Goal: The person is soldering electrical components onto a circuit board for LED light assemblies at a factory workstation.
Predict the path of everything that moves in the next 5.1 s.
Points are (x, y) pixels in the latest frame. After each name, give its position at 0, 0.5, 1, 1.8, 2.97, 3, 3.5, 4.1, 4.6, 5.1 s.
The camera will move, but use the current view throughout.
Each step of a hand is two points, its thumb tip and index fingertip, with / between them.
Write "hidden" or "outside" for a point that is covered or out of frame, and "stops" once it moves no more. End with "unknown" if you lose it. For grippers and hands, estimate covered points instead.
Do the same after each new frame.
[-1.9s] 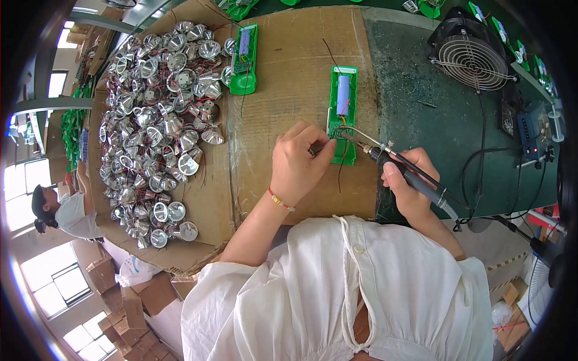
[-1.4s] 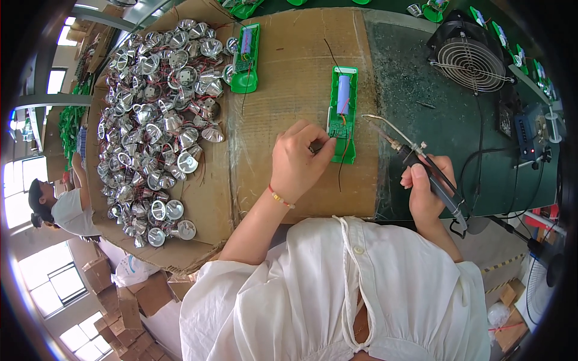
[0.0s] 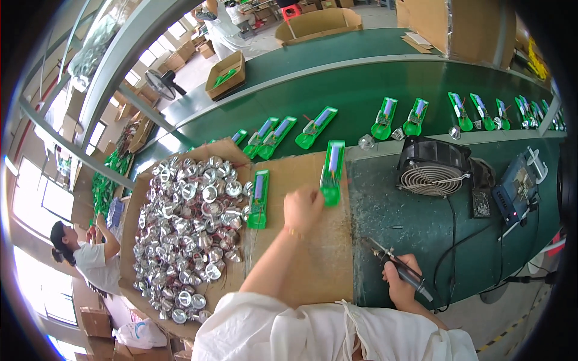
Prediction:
soldering iron with solder feeder: (402, 270) (409, 265) (410, 264) (413, 265) (373, 276) (374, 275) (380, 276) (381, 280) (380, 280) (390, 274)
green housing with battery: (332, 171) (325, 236) stops
silver LED reflector with wires: hidden (219, 226) (275, 279) (289, 286) hidden hidden hidden hidden hidden hidden
left hand: (319, 192)/(318, 194) (238, 224)/(226, 219) (288, 275)/(280, 265) (305, 267)/(305, 263) (314, 254)/(311, 259) stops
right hand: (387, 262)/(393, 262) (396, 254)/(398, 254) (397, 254)/(400, 252) (407, 258)/(410, 255) (358, 270)/(366, 268) (358, 269)/(366, 268) (368, 270)/(373, 267) (366, 272)/(372, 271) (365, 273)/(372, 272) (380, 268)/(385, 265)

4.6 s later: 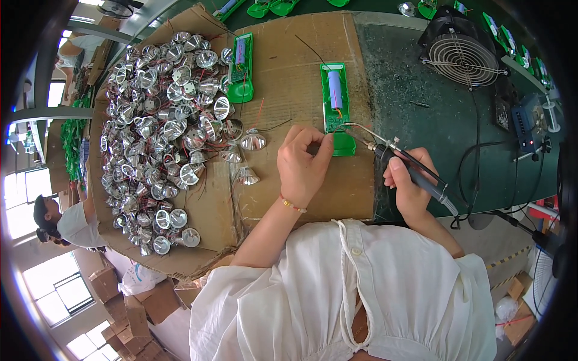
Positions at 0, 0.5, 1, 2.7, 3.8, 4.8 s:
soldering iron with solder feeder: (411, 171) (423, 164) (434, 156) (438, 141) (404, 185) (417, 184)
green housing with battery: (337, 108) (335, 106) (380, 15) outside stops
green housing with battery: outside outside outside (330, 117) (332, 125) (332, 125)
silver LED reflector with wires: hidden hidden (361, 49) (405, 2) stops
left hand: (330, 135)/(323, 141) (327, 133)/(321, 136) (366, 23)/(358, 25) (317, 147)/(311, 151) (330, 154)/(324, 154) (326, 205)/(333, 193)
right hand: (392, 159)/(399, 159) (411, 155)/(415, 152) (420, 143)/(425, 143) (429, 129)/(431, 130) (385, 175)/(392, 174) (405, 172)/(410, 169)

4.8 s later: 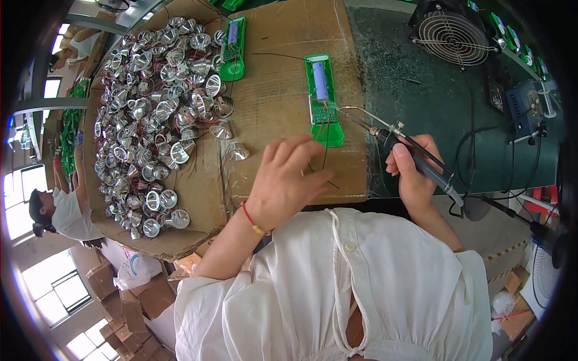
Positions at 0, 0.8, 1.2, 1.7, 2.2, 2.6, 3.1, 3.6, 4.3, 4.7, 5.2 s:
soldering iron with solder feeder: (411, 157) (395, 152) (404, 152) (420, 142) (426, 139) (425, 144) (429, 119) (429, 132) (398, 159) (399, 158) (393, 155)
green housing with battery: (323, 100) (323, 100) (323, 100) (323, 100) outside outside stops
green housing with battery: outside outside outside outside outside outside (318, 78) (326, 101) stops
green housing with battery: outside outside outside outside outside outside (285, 68) (285, 81) stops
silver LED reflector with wires: hidden (312, 166) (312, 165) (313, 165) (360, 9) outside stops
left hand: (318, 181)/(324, 167) (317, 129)/(310, 135) (318, 127)/(312, 135) (301, 120)/(300, 123) outside outside (305, 113)/(298, 109) (247, 160)/(238, 162) (306, 127)/(304, 126) (306, 125)/(299, 127) (314, 122)/(305, 127)
right hand: (398, 145)/(403, 143) (378, 139)/(380, 139) (385, 141)/(389, 139) (406, 127)/(410, 128) (406, 123)/(411, 123) (405, 127)/(411, 127) (421, 110)/(422, 111) (421, 121)/(422, 123) (381, 155)/(389, 146) (379, 151)/(387, 145) (372, 148)/(381, 146)

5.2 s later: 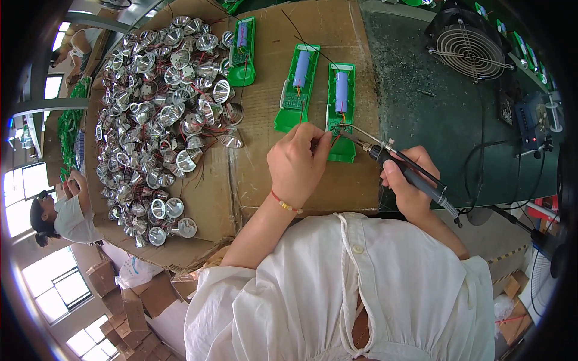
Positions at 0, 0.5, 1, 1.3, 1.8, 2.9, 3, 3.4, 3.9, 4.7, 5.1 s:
soldering iron with solder feeder: (406, 171) (414, 169) (417, 171) (415, 172) (412, 174) (449, 159) (441, 156) (441, 153) (445, 146) (429, 181) (406, 189)
green housing with battery: (340, 112) (340, 112) (340, 112) (340, 112) (340, 112) (379, 58) (379, 15) outside stops
silver LED reflector with wires: hidden hidden hidden (309, 158) hidden hidden (356, 56) outside stops
left hand: (327, 133)/(317, 138) (325, 132)/(316, 136) (335, 144)/(329, 139) (326, 140)/(322, 138) (331, 140)/(325, 140) (356, 80)/(347, 80) (360, 26)/(350, 27) (338, 21)/outside (311, 136)/(282, 118) (292, 153)/(290, 143) (313, 157)/(308, 160)
right hand: (385, 162)/(394, 160) (401, 162)/(407, 158) (403, 161)/(408, 159) (402, 162)/(407, 160) (392, 165)/(399, 162) (435, 142)/(438, 142) (428, 141)/(433, 142) (423, 137)/(427, 136) (438, 136)/(438, 136) (416, 173)/(420, 166) (385, 181)/(394, 176)

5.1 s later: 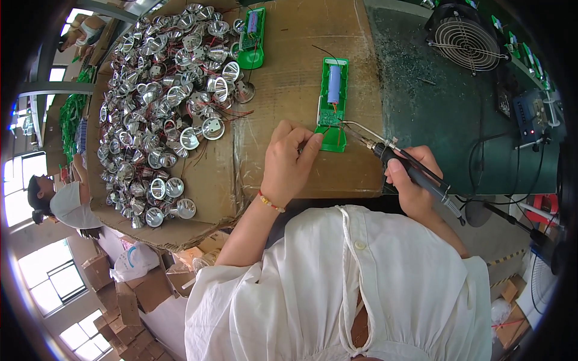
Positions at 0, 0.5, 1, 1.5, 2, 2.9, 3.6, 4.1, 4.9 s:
soldering iron with solder feeder: (410, 169) (404, 163) (406, 162) (402, 155) (407, 155) (434, 136) (427, 147) (437, 127) (432, 156)
green housing with battery: (331, 104) (331, 104) (331, 104) (331, 104) (331, 104) outside outside outside outside
silver LED reflector with wires: hidden hidden hidden hidden hidden (321, 28) (330, 1) outside outside
left hand: (318, 137)/(313, 141) (321, 134)/(315, 138) (319, 132)/(313, 136) (319, 127)/(314, 133) (319, 127)/(314, 133) (325, 7)/(323, 12) outside (304, 119)/(293, 112) (238, 88)/(239, 78)
right hand: (389, 160)/(398, 156) (384, 155)/(391, 153) (389, 152)/(396, 151) (383, 144)/(390, 144) (390, 145)/(395, 145) (418, 122)/(421, 121) (407, 131)/(415, 129) (429, 116)/(429, 117) (424, 145)/(425, 143)

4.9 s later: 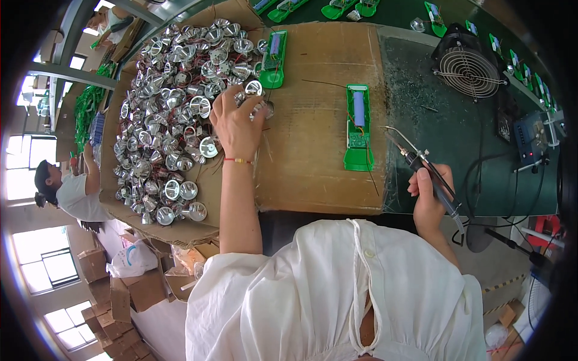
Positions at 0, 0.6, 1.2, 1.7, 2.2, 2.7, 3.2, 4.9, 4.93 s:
soldering iron with solder feeder: (430, 179) (417, 189) (416, 182) (422, 185) (424, 191) (422, 188) (426, 189) (370, 144) (369, 142)
silver LED reflector with wires: (257, 110) hidden hidden hidden (337, 172) hidden hidden (340, 179) (338, 180)
left hand: (257, 106)/(258, 97) (345, 155)/(342, 158) (350, 148)/(343, 152) (350, 147)/(342, 151) (345, 153)/(345, 144) (355, 152)/(350, 152) (355, 151)/(348, 150) (345, 146)/(344, 143) (345, 147)/(344, 143)
right hand: (423, 167)/(424, 166) (400, 181)/(407, 175) (399, 172)/(405, 171) (407, 175)/(413, 173) (408, 180)/(415, 175) (405, 178)/(412, 175) (413, 178)/(418, 174) (363, 141)/(360, 122) (363, 141)/(360, 121)

